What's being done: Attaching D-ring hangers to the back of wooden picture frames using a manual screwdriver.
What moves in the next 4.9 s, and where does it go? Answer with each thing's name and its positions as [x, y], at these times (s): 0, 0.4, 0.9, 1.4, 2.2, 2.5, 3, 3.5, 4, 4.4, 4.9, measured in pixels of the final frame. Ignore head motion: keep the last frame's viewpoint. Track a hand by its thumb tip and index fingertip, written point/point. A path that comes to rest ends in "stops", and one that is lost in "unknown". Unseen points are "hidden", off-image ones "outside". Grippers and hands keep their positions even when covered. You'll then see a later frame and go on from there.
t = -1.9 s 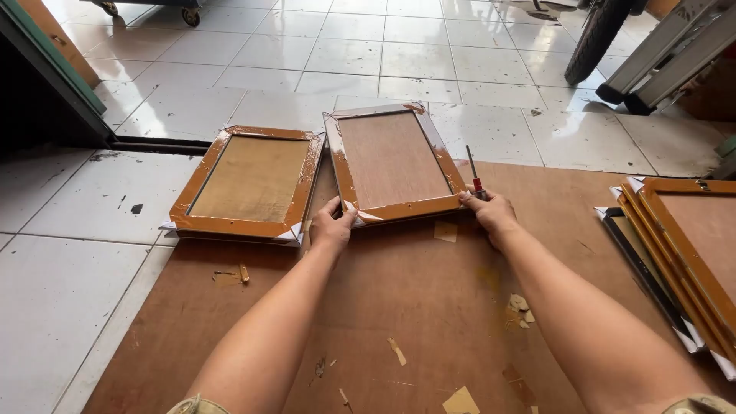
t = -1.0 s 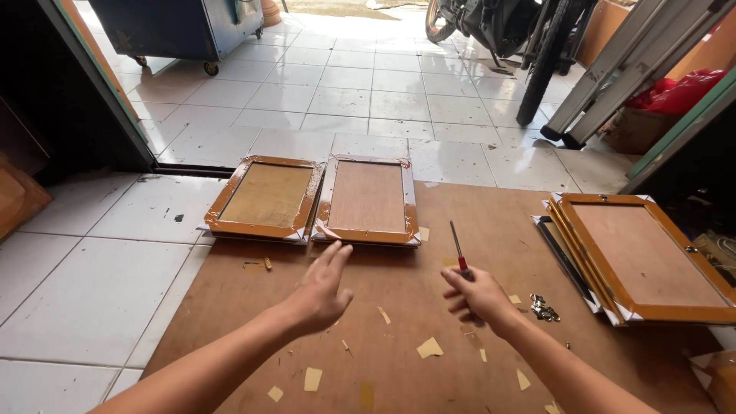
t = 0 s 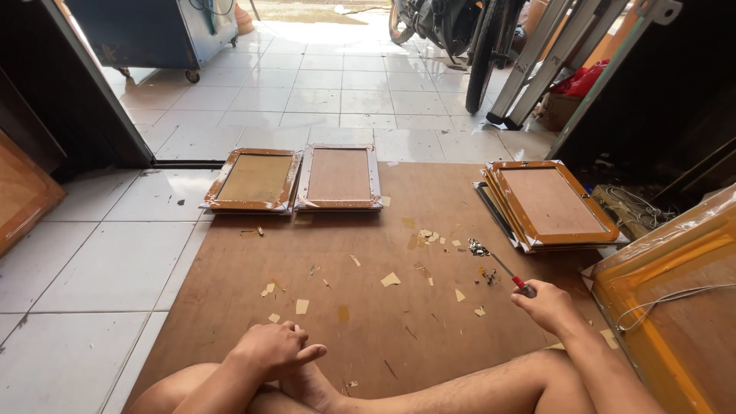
wooden picture frame with D-ring hangers: [550, 201] [550, 201] [550, 201] [550, 201] [545, 203] [547, 201] [491, 185] [381, 216] [372, 237] [406, 229] [404, 254]
red and clear handled screwdriver: [517, 282] [533, 242] [595, 237] [575, 262] [558, 248] [556, 244] [545, 234] [478, 244] [463, 242] [440, 276] [469, 270]
left hand: [324, 347]/[297, 355] [336, 346]/[325, 353] [442, 219]/[456, 248] [513, 219]/[512, 225] [524, 233]/[514, 234] [512, 231]/[504, 231] [390, 221]/[391, 218] [265, 234]/[281, 243] [296, 249]/[307, 267] [349, 266]/[362, 272] [317, 240]/[335, 265]
right hand: [514, 297]/[516, 298] [522, 253]/[515, 252] [567, 237]/[563, 227] [553, 254]/[553, 253] [548, 235]/[542, 244] [544, 232]/[549, 241] [528, 230]/[530, 235] [465, 252]/[470, 245] [455, 237]/[463, 257] [449, 239]/[447, 257] [461, 244]/[463, 247]

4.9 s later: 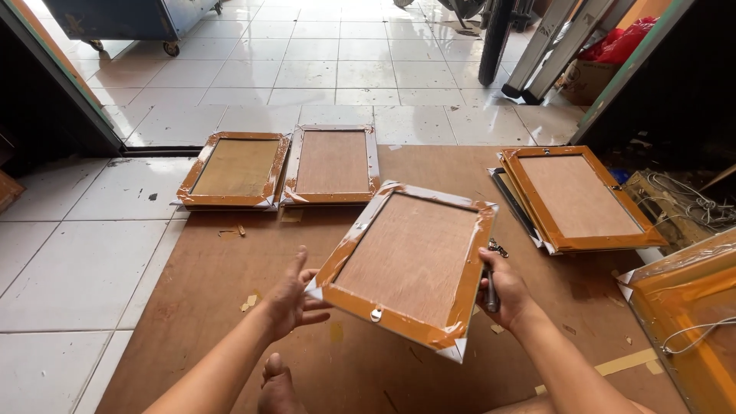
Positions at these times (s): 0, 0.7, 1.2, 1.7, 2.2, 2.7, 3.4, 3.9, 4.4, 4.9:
wooden picture frame with D-ring hangers: [411, 259] [393, 278] [390, 280] stops
red and clear handled screwdriver: [490, 282] [460, 282] [467, 282] [425, 311] [424, 326] [415, 329] [414, 329] [407, 337] [400, 348] [395, 345]
left hand: [305, 249]/[329, 277] [350, 311]/[346, 312] [345, 327]/[328, 309] [373, 395]/[392, 361] [366, 395]/[392, 355] [364, 393]/[393, 354] [364, 391]/[395, 354] [363, 391]/[392, 355] [359, 403]/[394, 354] [360, 402]/[395, 353]
right hand: [481, 250]/[482, 253] [453, 294]/[454, 293] [455, 306]/[459, 276] [431, 316]/[431, 288] [423, 322]/[421, 297] [415, 329]/[411, 303] [409, 328]/[414, 304] [395, 326]/[422, 330] [406, 343]/[412, 343] [381, 319]/[398, 275]

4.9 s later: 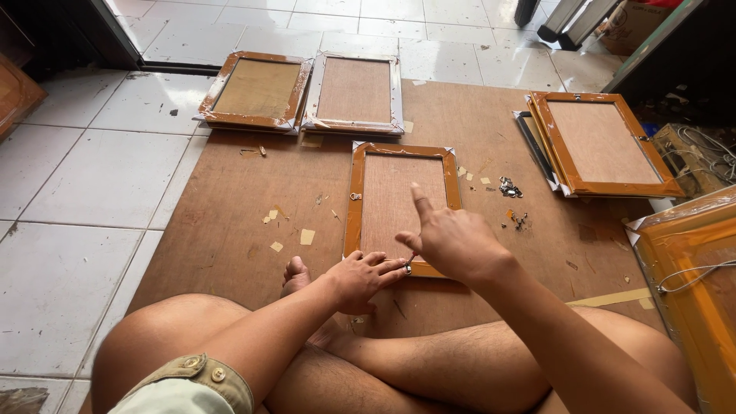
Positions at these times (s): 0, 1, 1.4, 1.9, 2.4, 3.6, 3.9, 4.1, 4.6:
right hand: [402, 228]/[420, 193] [406, 252]/[411, 234] [390, 238]/[409, 242] [409, 252]/[411, 247] [408, 237]/[419, 246] [383, 231]/[417, 230] [399, 231]/[416, 241] [407, 246]/[422, 247] [414, 249]/[411, 260]

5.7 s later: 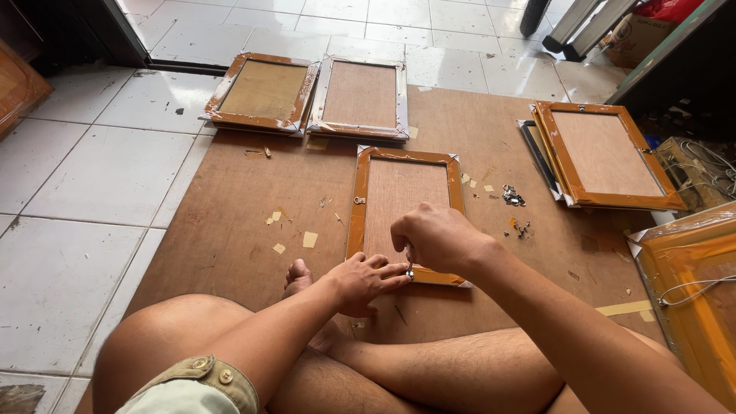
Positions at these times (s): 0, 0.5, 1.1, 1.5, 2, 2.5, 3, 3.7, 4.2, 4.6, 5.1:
right hand: [411, 255]/[404, 251] [397, 232]/[400, 220] [409, 250]/[400, 238] [409, 239]/[397, 237] [398, 220]/[431, 234] [418, 255]/[414, 259] [416, 249]/[432, 232] [438, 264]/[392, 220] [415, 243]/[431, 238] [399, 261]/[398, 267] [396, 214]/[430, 235]

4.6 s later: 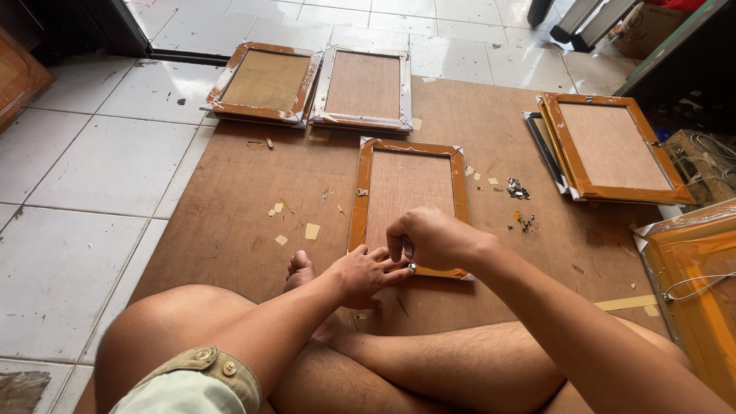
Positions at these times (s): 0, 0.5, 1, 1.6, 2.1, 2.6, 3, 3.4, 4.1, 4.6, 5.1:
right hand: [401, 254]/[400, 261] [398, 207]/[432, 228] [423, 250]/[414, 259] [417, 244]/[434, 244] [408, 242]/[424, 193] [416, 259]/[405, 268] [412, 233]/[436, 240] [425, 245]/[419, 244] [423, 248]/[422, 243] [394, 226]/[419, 169] [426, 243]/[431, 232]

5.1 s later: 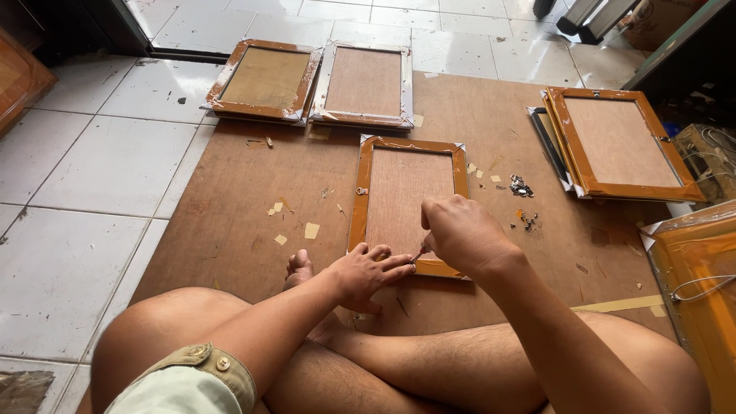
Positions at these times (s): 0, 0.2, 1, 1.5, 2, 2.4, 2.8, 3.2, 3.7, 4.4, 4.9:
right hand: [426, 242]/[432, 231] [433, 236]/[424, 242] [427, 240]/[428, 245] [412, 218]/[444, 234] [433, 242]/[416, 245] [430, 229]/[441, 228] [428, 252]/[402, 233] [420, 218]/[447, 235] [429, 238]/[417, 237] [422, 248]/[423, 243] [409, 244]/[412, 224]

